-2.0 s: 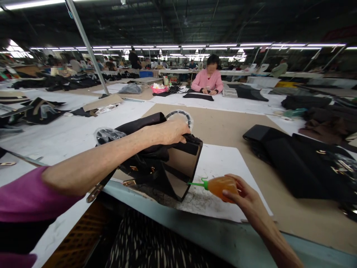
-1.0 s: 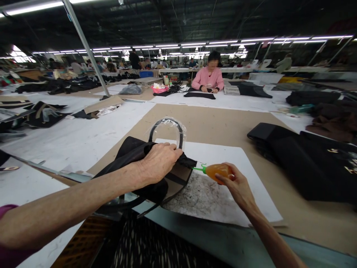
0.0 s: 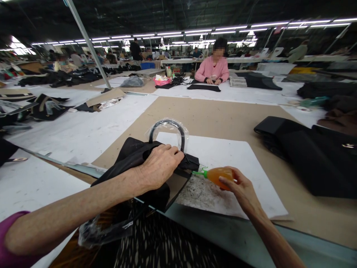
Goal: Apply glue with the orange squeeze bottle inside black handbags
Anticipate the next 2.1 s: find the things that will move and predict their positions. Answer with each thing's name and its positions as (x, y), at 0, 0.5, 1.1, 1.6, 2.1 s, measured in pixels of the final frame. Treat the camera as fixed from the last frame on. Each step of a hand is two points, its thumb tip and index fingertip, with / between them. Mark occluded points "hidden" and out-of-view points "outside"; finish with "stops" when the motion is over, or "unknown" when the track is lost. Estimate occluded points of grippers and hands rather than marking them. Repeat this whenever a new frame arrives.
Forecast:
orange squeeze bottle with green nozzle: (220, 176) (221, 182) (219, 187) (214, 196) (211, 206)
right hand: (221, 176)/(223, 169) (222, 180)/(221, 174) (221, 185)/(218, 178) (217, 193)/(213, 186) (214, 206)/(209, 192)

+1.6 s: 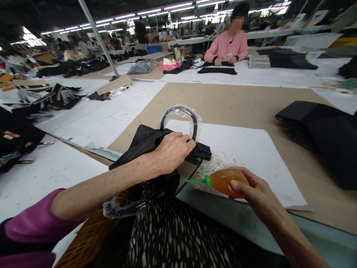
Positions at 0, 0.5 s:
orange squeeze bottle with green nozzle: (228, 182) (224, 191)
right hand: (231, 180)/(226, 172) (228, 191)/(222, 178)

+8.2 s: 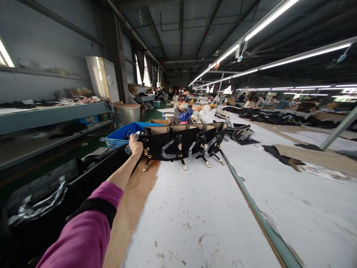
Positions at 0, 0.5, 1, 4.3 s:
left hand: (140, 143)/(135, 135) (182, 197)/(181, 195) unknown

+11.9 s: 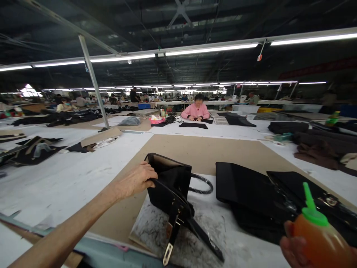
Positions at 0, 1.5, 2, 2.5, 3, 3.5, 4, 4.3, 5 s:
orange squeeze bottle with green nozzle: hidden hidden (194, 169) (173, 172) (198, 175) (190, 158) (196, 158) (196, 160) (196, 169)
black handbag with gold clasps: (169, 190) (159, 201) (160, 199) (158, 198) (155, 200) (151, 187) (168, 210) (174, 211) (170, 207)
left hand: (155, 183)/(154, 186) (162, 182)/(170, 184) (156, 174)/(166, 150) (152, 173)/(150, 169) (144, 168)/(141, 172) (134, 174)/(133, 189) (148, 202)/(150, 207) (153, 209)/(150, 200) (148, 209)/(163, 212)

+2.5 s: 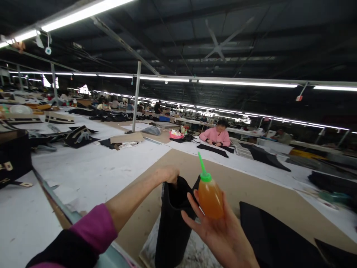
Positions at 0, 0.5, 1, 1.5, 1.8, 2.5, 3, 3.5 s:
orange squeeze bottle with green nozzle: (210, 197) (239, 210) (233, 189) (243, 191) (238, 193) (238, 203) (234, 198) (238, 202)
black handbag with gold clasps: (176, 220) (176, 221) (179, 206) (194, 240) (200, 243) (194, 236) (182, 235) (180, 235)
left hand: (177, 189)/(175, 184) (174, 181)/(169, 185) (170, 186)/(165, 201) (180, 220)/(178, 227) (183, 231)/(179, 219) (177, 228)/(192, 238) (135, 204)/(136, 204) (170, 202)/(164, 189)
right hand: (222, 191)/(208, 189) (249, 200)/(234, 196) (243, 183)/(224, 180) (259, 183)/(240, 180) (251, 186)/(237, 184) (251, 194)/(236, 191) (243, 192)/(233, 186) (249, 192)/(236, 189)

